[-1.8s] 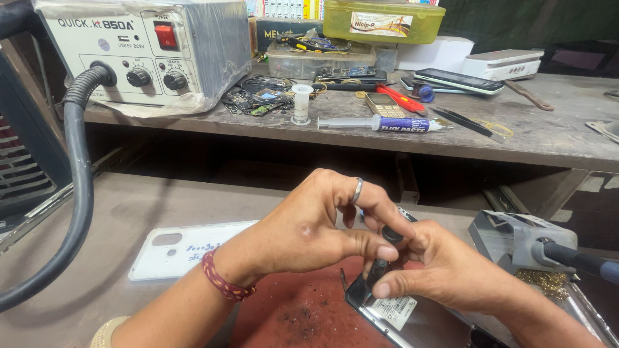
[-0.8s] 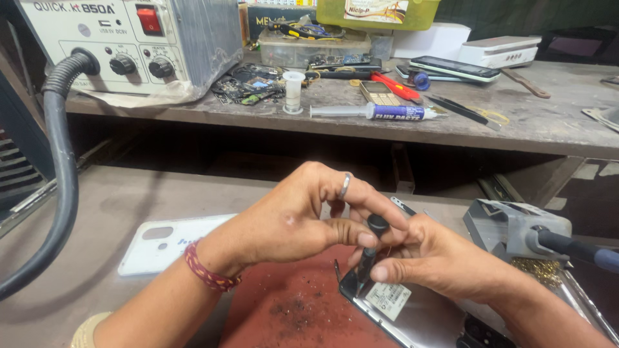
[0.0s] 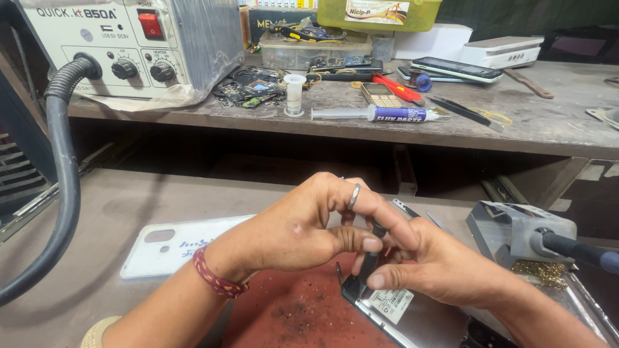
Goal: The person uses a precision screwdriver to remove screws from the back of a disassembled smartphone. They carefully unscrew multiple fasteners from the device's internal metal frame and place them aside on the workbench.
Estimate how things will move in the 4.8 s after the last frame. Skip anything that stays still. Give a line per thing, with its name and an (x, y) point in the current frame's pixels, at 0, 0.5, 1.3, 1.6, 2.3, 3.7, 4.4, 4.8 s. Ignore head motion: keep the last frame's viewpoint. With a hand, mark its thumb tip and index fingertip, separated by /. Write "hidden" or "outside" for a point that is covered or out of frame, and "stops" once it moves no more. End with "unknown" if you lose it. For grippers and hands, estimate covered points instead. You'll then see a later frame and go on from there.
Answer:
left hand: (386, 253)/(415, 241) (383, 251)/(397, 225) (381, 250)/(394, 231) (383, 242)/(400, 233) (378, 249)/(397, 242) (382, 252)/(411, 232) (375, 249)/(400, 220) (380, 247)/(391, 212)
right hand: (369, 287)/(358, 275) (373, 287)/(355, 273) (378, 287)/(357, 269) (372, 285)/(363, 274) (367, 292)/(358, 276) (370, 282)/(344, 218) (375, 282)/(352, 272) (369, 281)/(362, 273)

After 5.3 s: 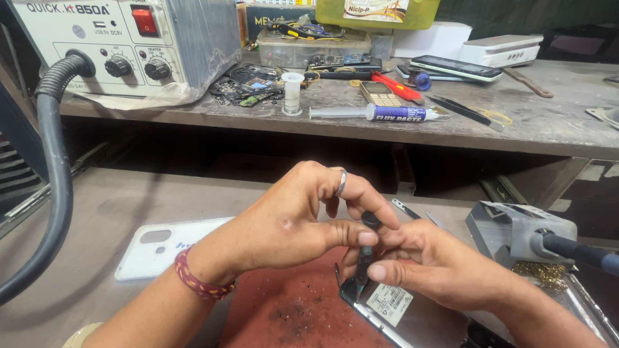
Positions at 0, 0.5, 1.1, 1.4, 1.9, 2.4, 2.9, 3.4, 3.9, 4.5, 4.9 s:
teal and black precision screwdriver: (365, 258) (367, 259) (371, 270) (371, 268) (371, 266) (367, 265) (372, 264) (373, 265) (382, 236) (395, 224) (392, 226)
left hand: (377, 241)/(396, 225) (374, 244)/(389, 219) (379, 262)/(394, 226) (389, 269)/(400, 233) (370, 262)/(408, 241) (382, 267)/(403, 243) (390, 260)/(400, 217) (378, 255)/(406, 231) (378, 243)/(415, 187) (365, 268)/(366, 212) (349, 324)/(393, 275)
right hand: (370, 274)/(351, 272) (364, 280)/(360, 268) (367, 294)/(359, 285) (366, 297)/(361, 276) (370, 285)/(352, 242) (370, 286)/(375, 285) (366, 294)/(360, 279) (375, 285)/(351, 229) (383, 256)/(363, 238) (387, 233)/(389, 242) (385, 235)/(382, 239)

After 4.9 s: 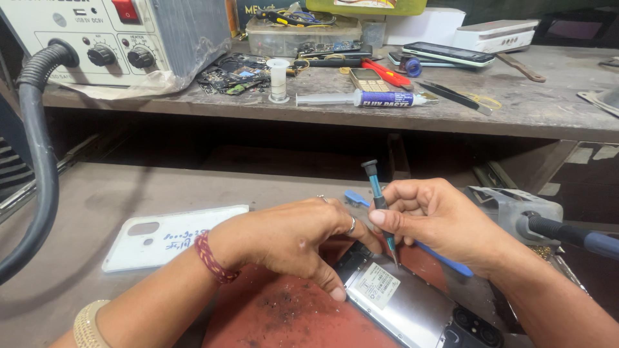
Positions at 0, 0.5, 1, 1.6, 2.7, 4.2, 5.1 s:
teal and black precision screwdriver: (383, 211) (386, 205) (389, 200) (380, 207) (384, 205) (428, 214) (434, 215)
black smartphone without back cover: (415, 304) (415, 303) (409, 290) (409, 293) (409, 293) (414, 293) (409, 310)
left hand: (339, 307)/(383, 258) (336, 306)/(379, 254) (330, 290)/(379, 244) (288, 280)/(297, 273) (331, 252)/(334, 245) (405, 257)/(412, 251) (447, 295)/(450, 291)
right hand: (376, 220)/(374, 224) (377, 213)/(378, 221) (382, 206)/(375, 213) (372, 215)/(371, 221) (377, 215)/(373, 219) (420, 221)/(420, 223) (427, 225)/(433, 221)

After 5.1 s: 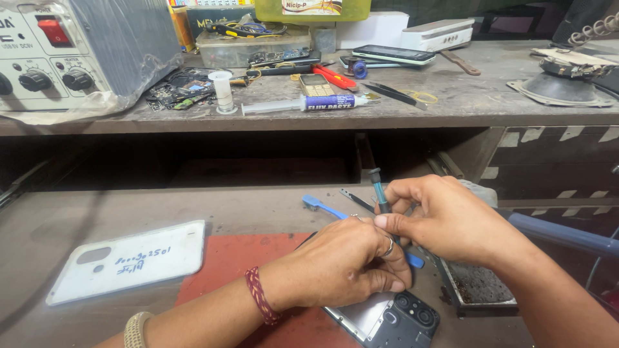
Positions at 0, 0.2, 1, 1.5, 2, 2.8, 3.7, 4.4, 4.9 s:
teal and black precision screwdriver: (386, 213) (387, 213) (389, 214) (388, 216) (391, 222) (395, 215) (399, 214) (388, 220) (388, 222)
black smartphone without back cover: (364, 307) (364, 307) (365, 302) (363, 302) (367, 303) (353, 288) (344, 302) stops
left hand: (397, 289)/(401, 285) (396, 294)/(402, 288) (378, 287)/(393, 283) (382, 296)/(395, 284) (315, 320)/(373, 269) (314, 299)/(375, 261) (385, 274)/(390, 279) (368, 283)/(368, 281) (375, 290)/(373, 289)
right hand: (379, 223)/(386, 218) (372, 221)/(384, 216) (375, 218)/(388, 212) (376, 219)/(388, 212) (375, 221)/(389, 216) (378, 219)/(386, 212) (391, 220)/(396, 200) (377, 223)/(377, 197) (376, 224)/(375, 201)

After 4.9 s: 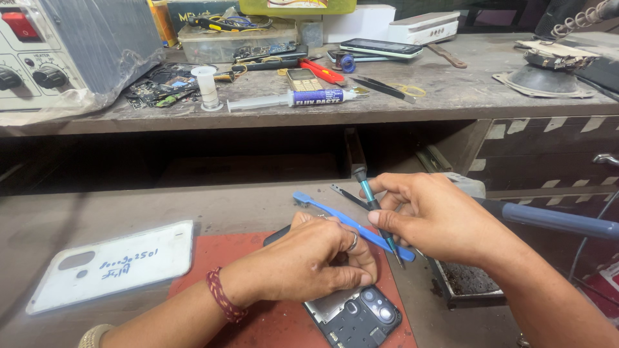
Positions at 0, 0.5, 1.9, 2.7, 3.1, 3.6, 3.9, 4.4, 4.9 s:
teal and black precision screwdriver: (378, 215) (377, 217) (373, 220) (366, 230) (374, 256) (361, 268) stops
left hand: (366, 284)/(364, 283) (365, 287)/(365, 282) (355, 273)/(361, 270) (343, 284)/(353, 267) (327, 284)/(341, 265) stops
right hand: (366, 218)/(365, 195) (363, 220)/(359, 195) (358, 222)/(357, 201) (357, 235)/(350, 207) (359, 262)/(363, 236) (378, 299)/(361, 288) (379, 297)/(359, 284) (384, 295)/(360, 283) (381, 297)/(368, 287)

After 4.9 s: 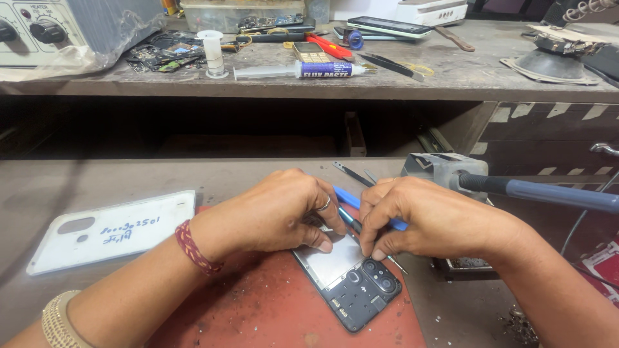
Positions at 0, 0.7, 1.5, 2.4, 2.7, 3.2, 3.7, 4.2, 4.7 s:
right hand: (380, 265)/(367, 256) (379, 262)/(373, 256) (378, 259)/(370, 251) (379, 254)/(365, 245) (382, 257)/(367, 248) (380, 260)/(368, 249) (384, 255)/(368, 248) (362, 244)/(355, 220) (364, 233)/(356, 217)

